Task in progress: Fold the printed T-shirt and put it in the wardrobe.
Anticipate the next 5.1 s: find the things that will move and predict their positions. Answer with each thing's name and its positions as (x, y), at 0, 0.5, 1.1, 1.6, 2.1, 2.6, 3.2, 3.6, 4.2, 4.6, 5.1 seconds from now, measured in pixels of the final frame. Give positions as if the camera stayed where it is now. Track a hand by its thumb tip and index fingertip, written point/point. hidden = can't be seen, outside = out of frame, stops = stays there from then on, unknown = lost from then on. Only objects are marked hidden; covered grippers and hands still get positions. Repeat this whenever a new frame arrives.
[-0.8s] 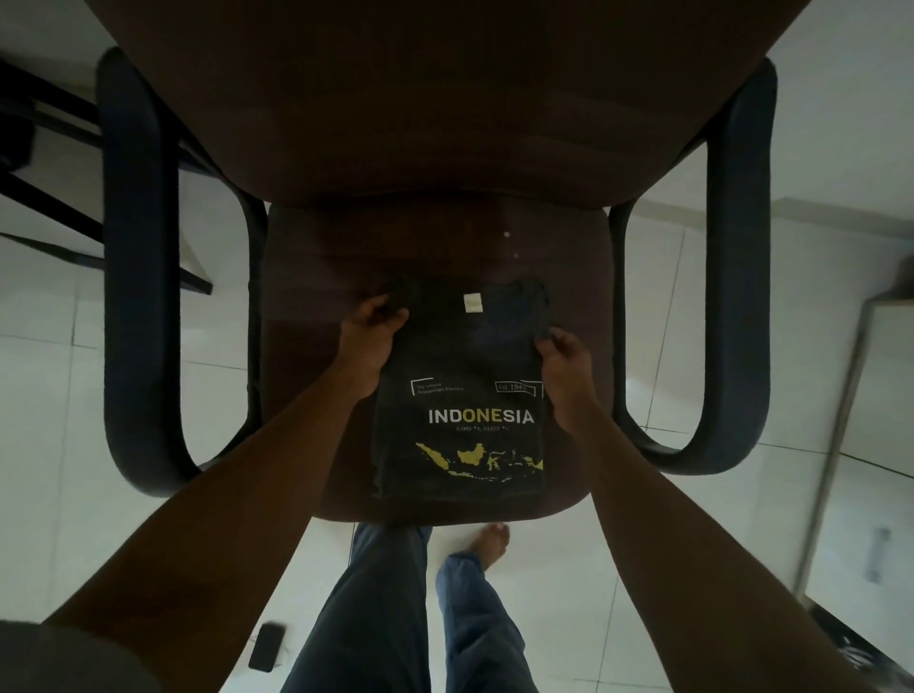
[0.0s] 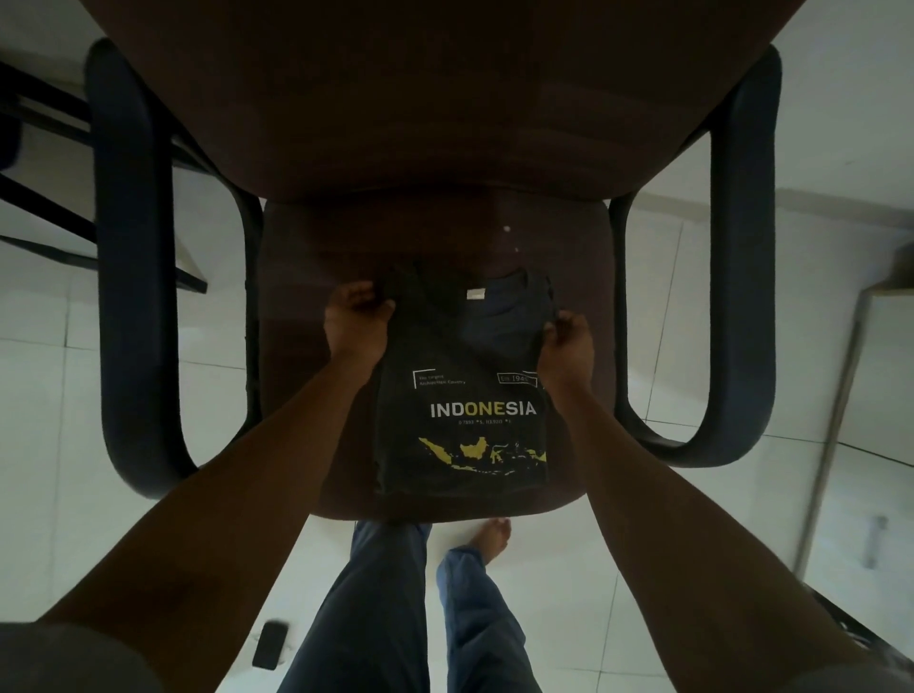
dark Indonesia-print T-shirt: (463, 386) (465, 387) (478, 409) outside outside hidden hidden hidden outside outside outside
left hand: (391, 304)/(369, 286) (410, 394)/(386, 363) (437, 414)/(439, 370) (615, 685)/(673, 672) outside unknown
right hand: (550, 321)/(553, 315) (499, 398)/(548, 366) (518, 430)/(527, 395) outside outside unknown

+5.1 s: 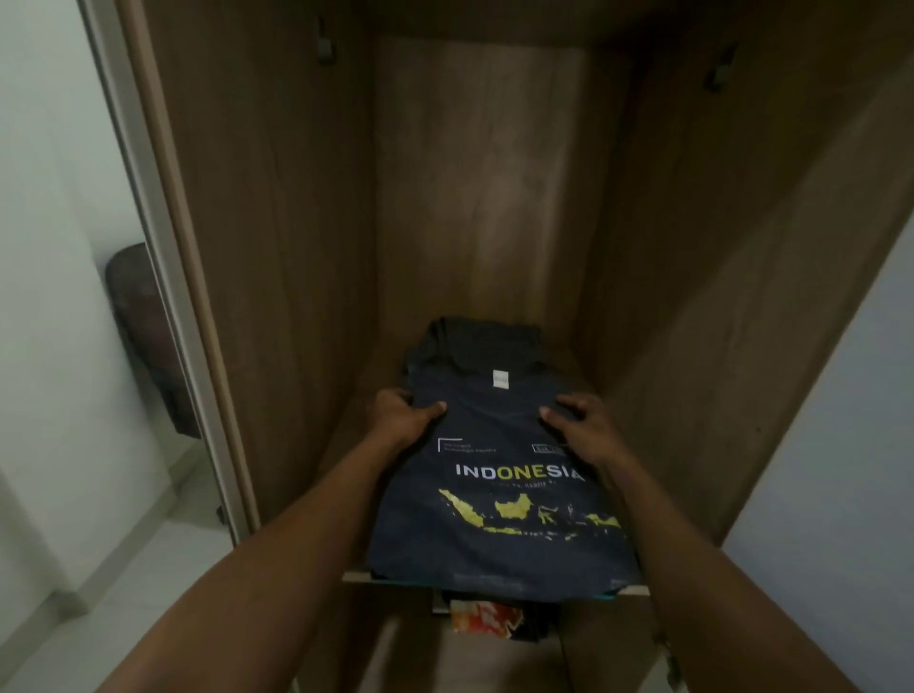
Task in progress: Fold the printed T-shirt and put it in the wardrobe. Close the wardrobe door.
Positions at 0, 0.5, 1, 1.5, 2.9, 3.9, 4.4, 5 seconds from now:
left hand: (445, 403)/(422, 404) (434, 377)/(422, 390) (470, 394)/(454, 361) (497, 516)/(473, 453) (494, 539)/(480, 463) (473, 585)/(445, 494) unknown
right hand: (539, 408)/(554, 396) (548, 400)/(548, 390) (536, 413)/(542, 392) (556, 503)/(561, 472) (508, 517)/(515, 465) (507, 529)/(521, 468) unknown

